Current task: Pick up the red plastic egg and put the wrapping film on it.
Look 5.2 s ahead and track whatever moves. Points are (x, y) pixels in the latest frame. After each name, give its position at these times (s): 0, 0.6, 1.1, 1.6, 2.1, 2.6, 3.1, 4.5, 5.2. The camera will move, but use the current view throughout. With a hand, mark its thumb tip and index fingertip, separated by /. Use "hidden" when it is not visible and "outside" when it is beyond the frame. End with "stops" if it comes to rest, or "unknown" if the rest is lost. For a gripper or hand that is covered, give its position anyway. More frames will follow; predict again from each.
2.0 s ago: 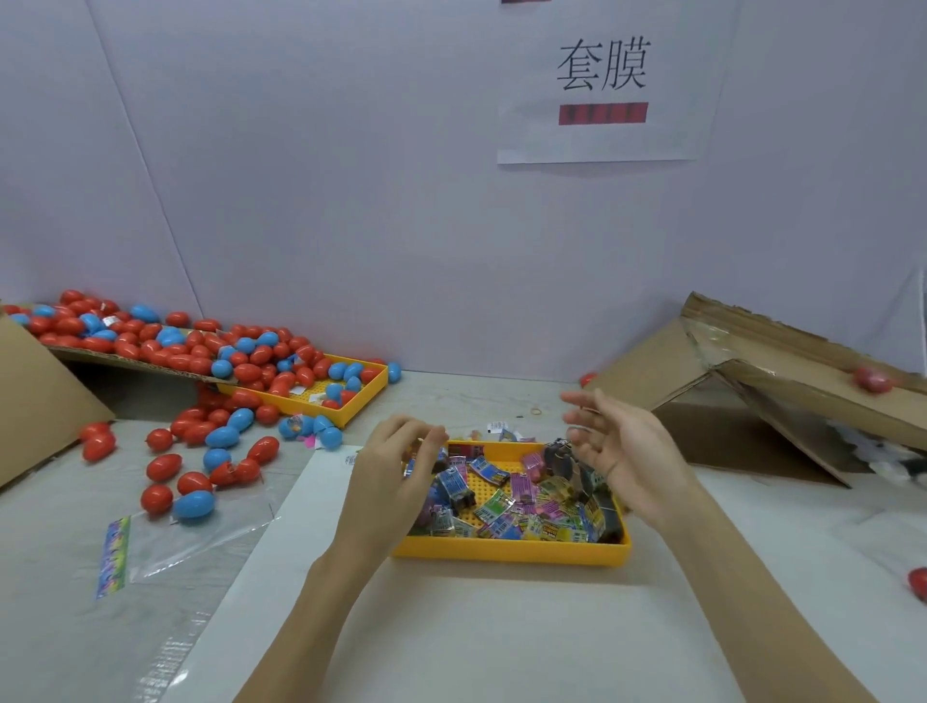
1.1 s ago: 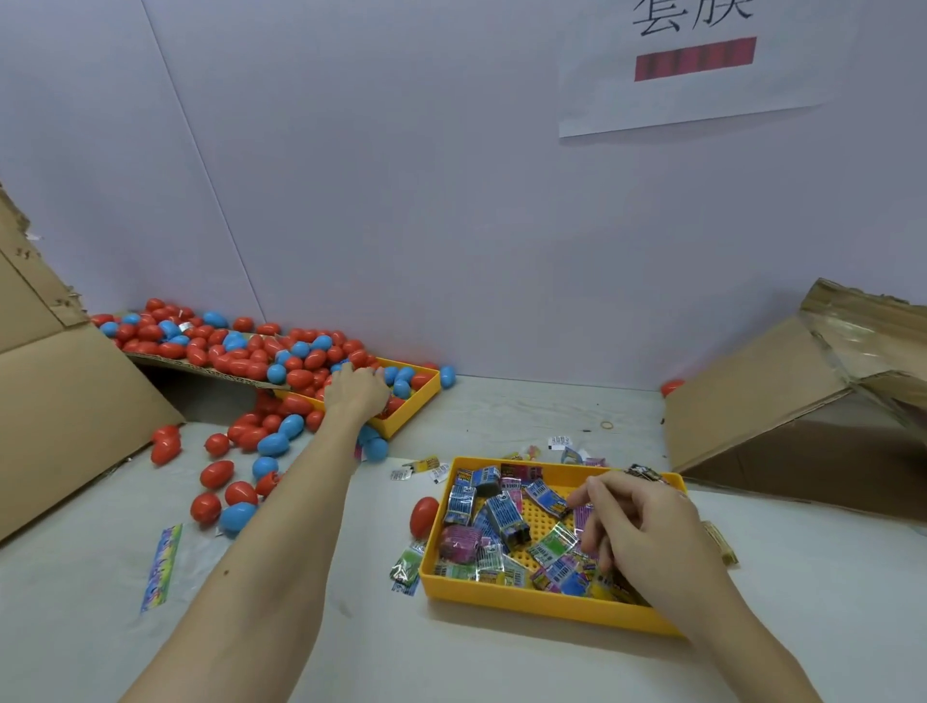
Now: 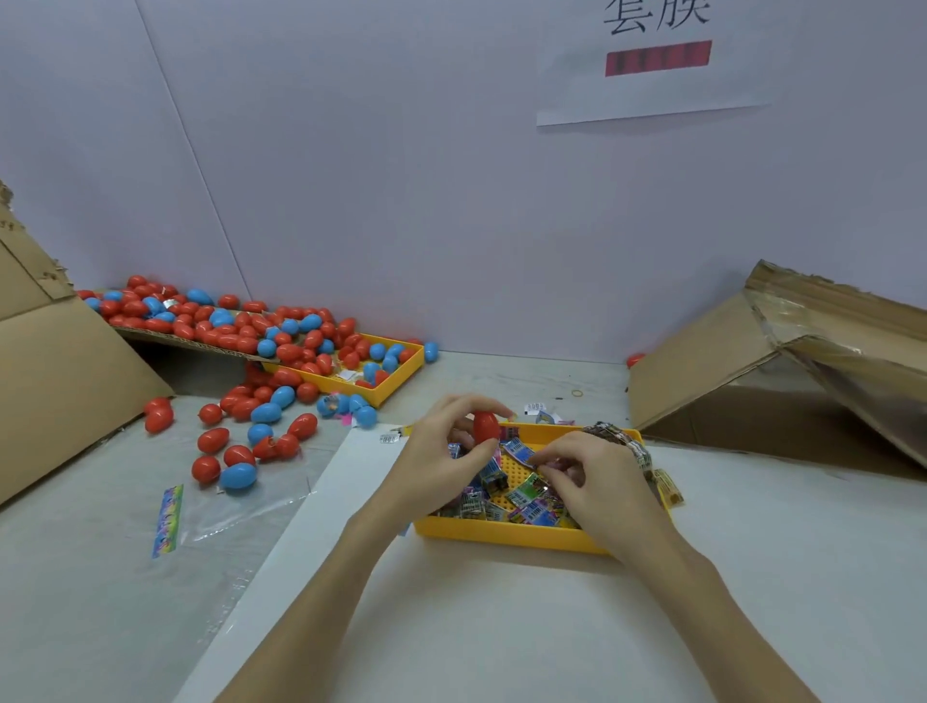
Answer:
red plastic egg: (487, 428) hidden hidden (480, 445) (504, 437) (518, 430) (538, 428) (526, 428) (528, 427)
blue wrapping film: (520, 452) (511, 450) (523, 443) (536, 435) (564, 436) (570, 433) (566, 425) (549, 420) (548, 426)
left hand: (495, 439)/(508, 411) (515, 457)/(523, 431) (506, 460)/(505, 449) (528, 440)/(522, 436) (539, 448)/(510, 418) (546, 448)/(522, 385) (525, 419)/(537, 405) (517, 412)/(534, 399) (525, 420)/(534, 398)
right hand: (541, 463)/(528, 458) (534, 458)/(516, 455) (533, 455)/(514, 450) (554, 427)/(540, 415) (567, 432)/(560, 419) (577, 406)/(566, 425) (578, 410)/(569, 406) (549, 426)/(546, 410) (542, 429)/(537, 415)

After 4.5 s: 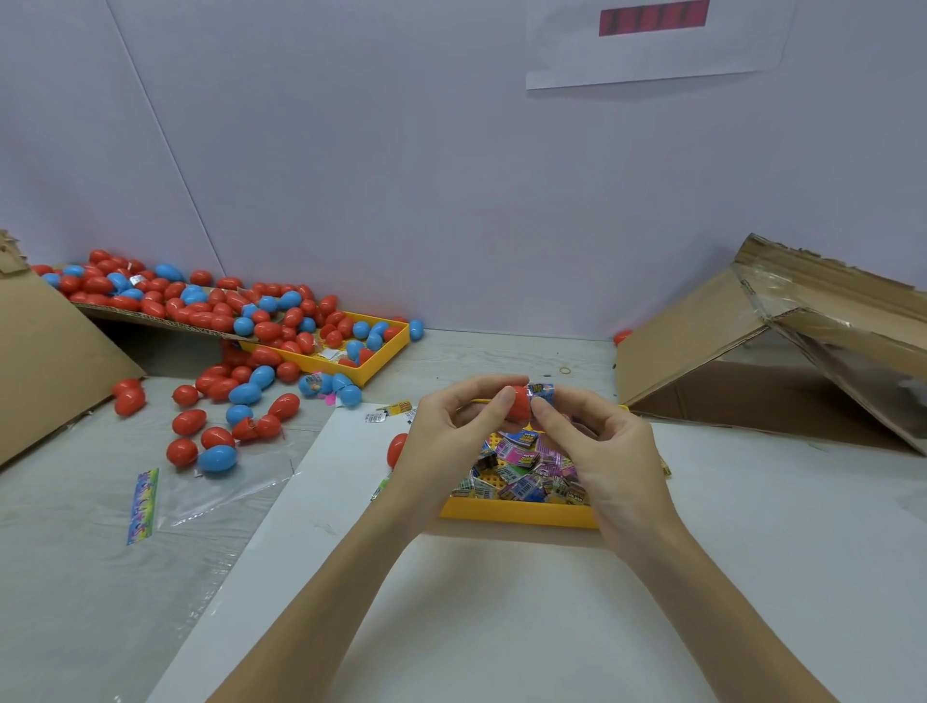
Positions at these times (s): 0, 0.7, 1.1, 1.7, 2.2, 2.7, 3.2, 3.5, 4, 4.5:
red plastic egg: (517, 404) (519, 403) (525, 399) (522, 405) (530, 415) (518, 401) (514, 416) (760, 261) hidden hidden
blue wrapping film: (540, 396) (539, 401) (541, 411) (536, 412) (530, 415) (517, 401) (520, 415) (764, 256) hidden hidden
left hand: (508, 388)/(525, 375) (516, 397)/(525, 374) (530, 422)/(523, 365) (519, 421)/(517, 368) (530, 430)/(530, 379) (528, 417)/(516, 370) (530, 439)/(520, 382) (492, 394)/(476, 351) (384, 395)/(391, 382) (333, 394)/(322, 371)
right hand: (541, 402)/(537, 386) (534, 405)/(528, 391) (541, 396)/(522, 406) (534, 398)/(514, 420) (547, 383)/(508, 411) (538, 381)/(490, 400) (513, 416)/(508, 427) (765, 260)/(681, 268) (585, 382)/(563, 395) (546, 415)/(534, 425)

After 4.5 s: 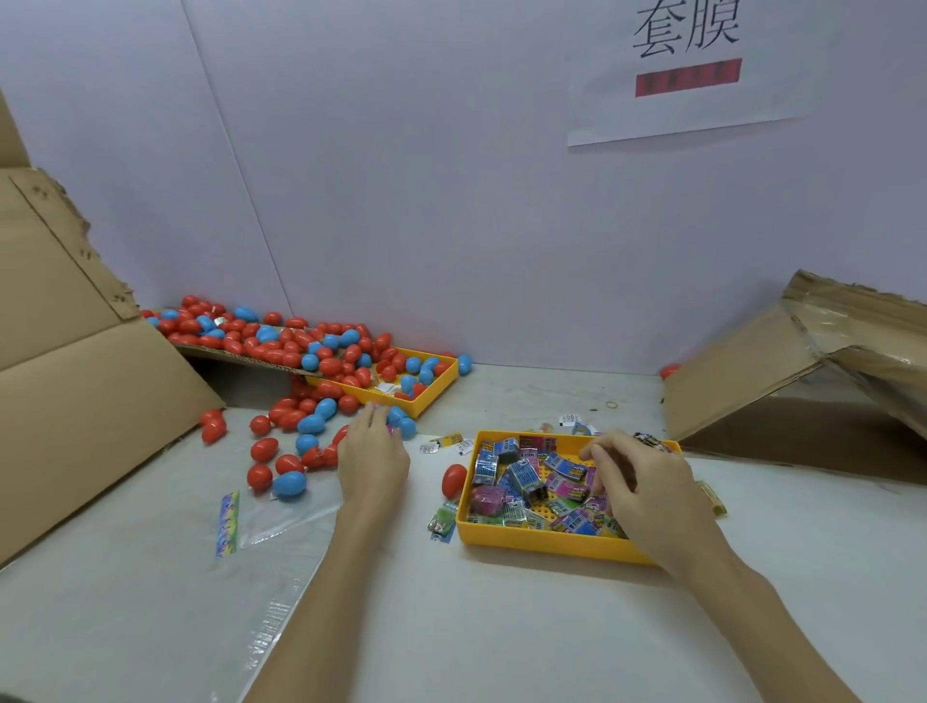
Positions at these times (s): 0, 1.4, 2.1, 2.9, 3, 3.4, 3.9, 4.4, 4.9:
red plastic egg: hidden (441, 356) (493, 433) (520, 456) (522, 461) (540, 463) (544, 453) (567, 450) (554, 443)
blue wrapping film: (565, 467) (565, 467) (566, 471) (562, 469) (557, 469) (578, 490) (612, 451) (590, 444) (583, 445)
left hand: (391, 425)/(380, 404) (447, 360)/(434, 347) (493, 428)/(516, 423) (560, 473)/(559, 442) (551, 475)/(551, 452) (559, 470)/(566, 470) (558, 461)/(571, 405) (563, 454)/(572, 421) (552, 436)/(557, 420)
right hand: (594, 449)/(583, 459) (584, 461)/(575, 474) (569, 470)/(583, 507) (582, 455)/(573, 480) (578, 455)/(564, 472) (579, 451)/(563, 464) (616, 450)/(609, 439) (603, 433)/(592, 441) (592, 438)/(584, 438)

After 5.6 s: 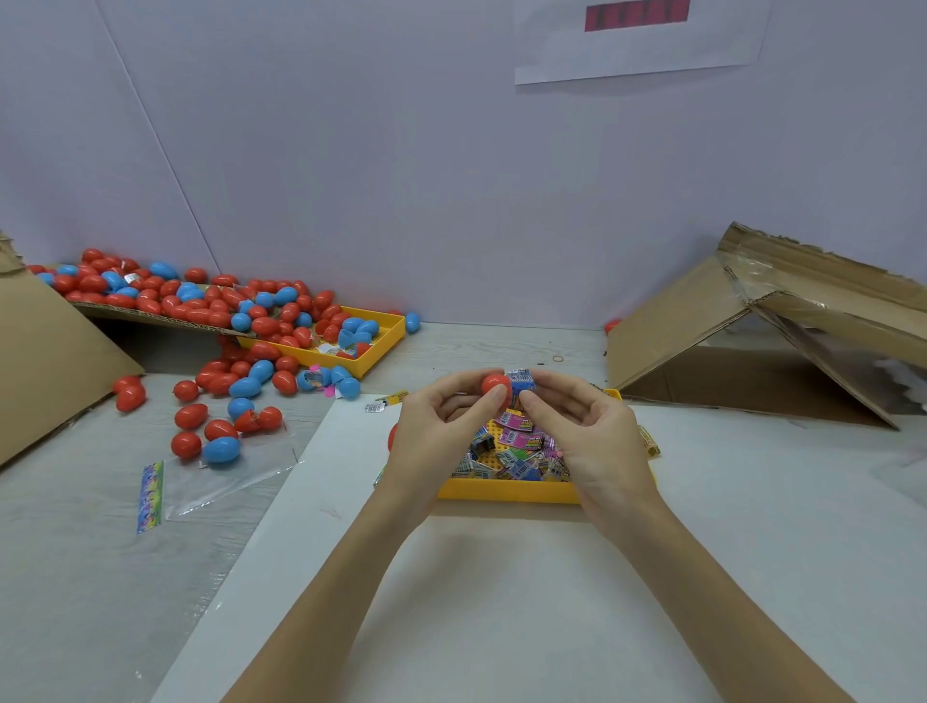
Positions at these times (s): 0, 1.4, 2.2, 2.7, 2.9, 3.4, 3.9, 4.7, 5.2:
red plastic egg: (497, 388) (497, 393) (500, 387) (501, 399) (505, 398) (510, 404) (498, 403) hidden hidden
blue wrapping film: (521, 384) (519, 385) (521, 389) (513, 406) (513, 403) (507, 404) (501, 403) hidden hidden
left hand: (501, 385)/(498, 366) (499, 385)/(501, 367) (508, 403)/(503, 357) (494, 411)/(488, 363) (496, 410)/(495, 367) (510, 421)/(510, 380) (512, 422)/(502, 366) (422, 379)/(430, 377) (304, 323)/(297, 324)
right hand: (525, 398)/(531, 372) (521, 398)/(533, 364) (519, 401)/(517, 368) (517, 401)/(493, 397) (522, 393)/(496, 393) (523, 384)/(504, 416) (513, 393)/(500, 404) (555, 383)/(531, 401) (554, 390)/(531, 407)

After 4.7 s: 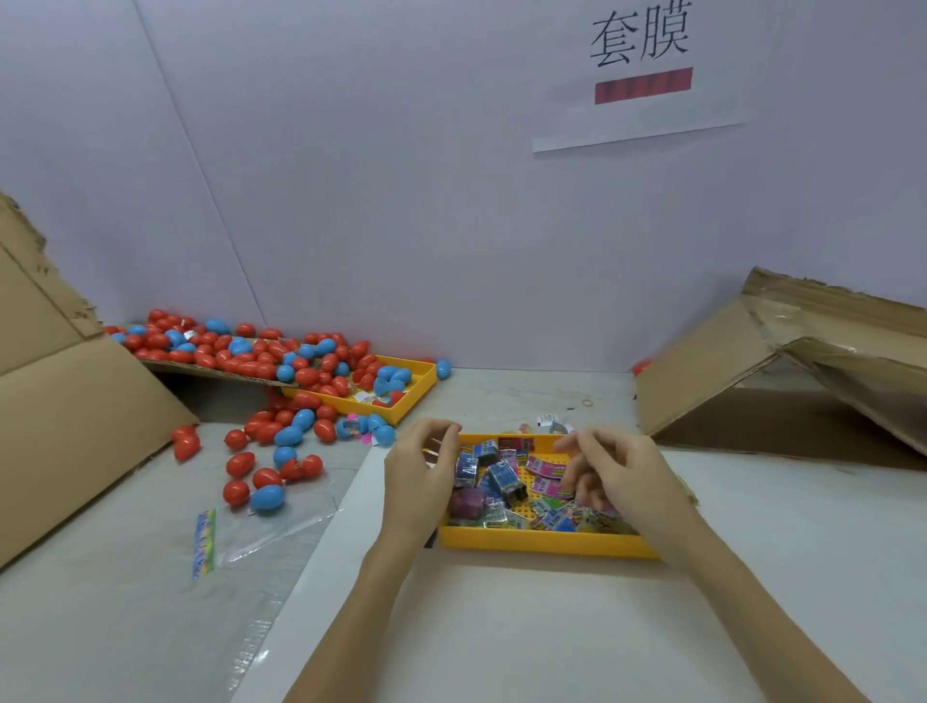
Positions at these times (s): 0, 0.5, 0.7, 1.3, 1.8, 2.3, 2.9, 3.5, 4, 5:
red plastic egg: hidden hidden hidden (438, 385) (469, 434) (478, 444) (487, 462) (498, 459) (507, 455) (501, 465)
pink wrapping film: (546, 468) (546, 468) (546, 468) (546, 468) (535, 465) (535, 465) (528, 463) (531, 458) (538, 459) (529, 461)
left hand: (451, 428)/(459, 425) (341, 374)/(334, 374) (351, 386)/(342, 376) (441, 386)/(439, 374) (499, 425)/(488, 425) (503, 442)/(502, 430) (522, 455)/(520, 426) (519, 468)/(508, 464) (549, 469)/(539, 428) (532, 467)/(530, 460)
right hand: (581, 432)/(558, 449) (580, 437)/(558, 455) (577, 439)/(555, 455) (574, 454)/(556, 463) (545, 467)/(538, 480) (546, 465)/(545, 482) (550, 464)/(539, 466) (543, 448)/(539, 436) (553, 452)/(556, 454) (546, 449)/(534, 448)

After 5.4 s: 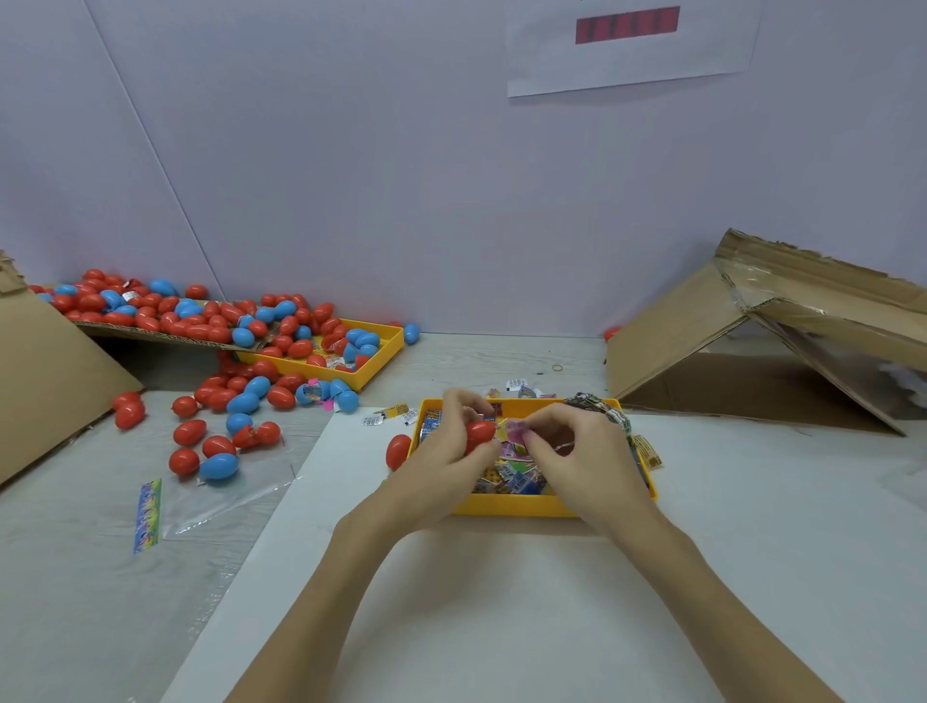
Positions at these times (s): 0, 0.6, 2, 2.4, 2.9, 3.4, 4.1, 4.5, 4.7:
red plastic egg: (479, 435) (501, 418) (501, 403) (501, 405) (503, 410) (513, 419) (514, 417) (532, 401) (700, 237)
pink wrapping film: (516, 433) (527, 411) (524, 398) (523, 407) (518, 416) (517, 425) (517, 417) (532, 396) (704, 230)
left hand: (501, 435)/(495, 412) (507, 430)/(504, 393) (503, 410)/(498, 378) (504, 410)/(502, 377) (512, 423)/(506, 372) (505, 412)/(514, 380) (500, 406)/(507, 376) (455, 383)/(480, 372) (429, 372)/(459, 385)
right hand: (524, 428)/(513, 429) (532, 412)/(518, 416) (531, 400)/(522, 392) (524, 400)/(515, 398) (517, 405)/(494, 420) (517, 409)/(498, 427) (518, 398)/(489, 417) (534, 393)/(500, 404) (673, 260)/(635, 233)

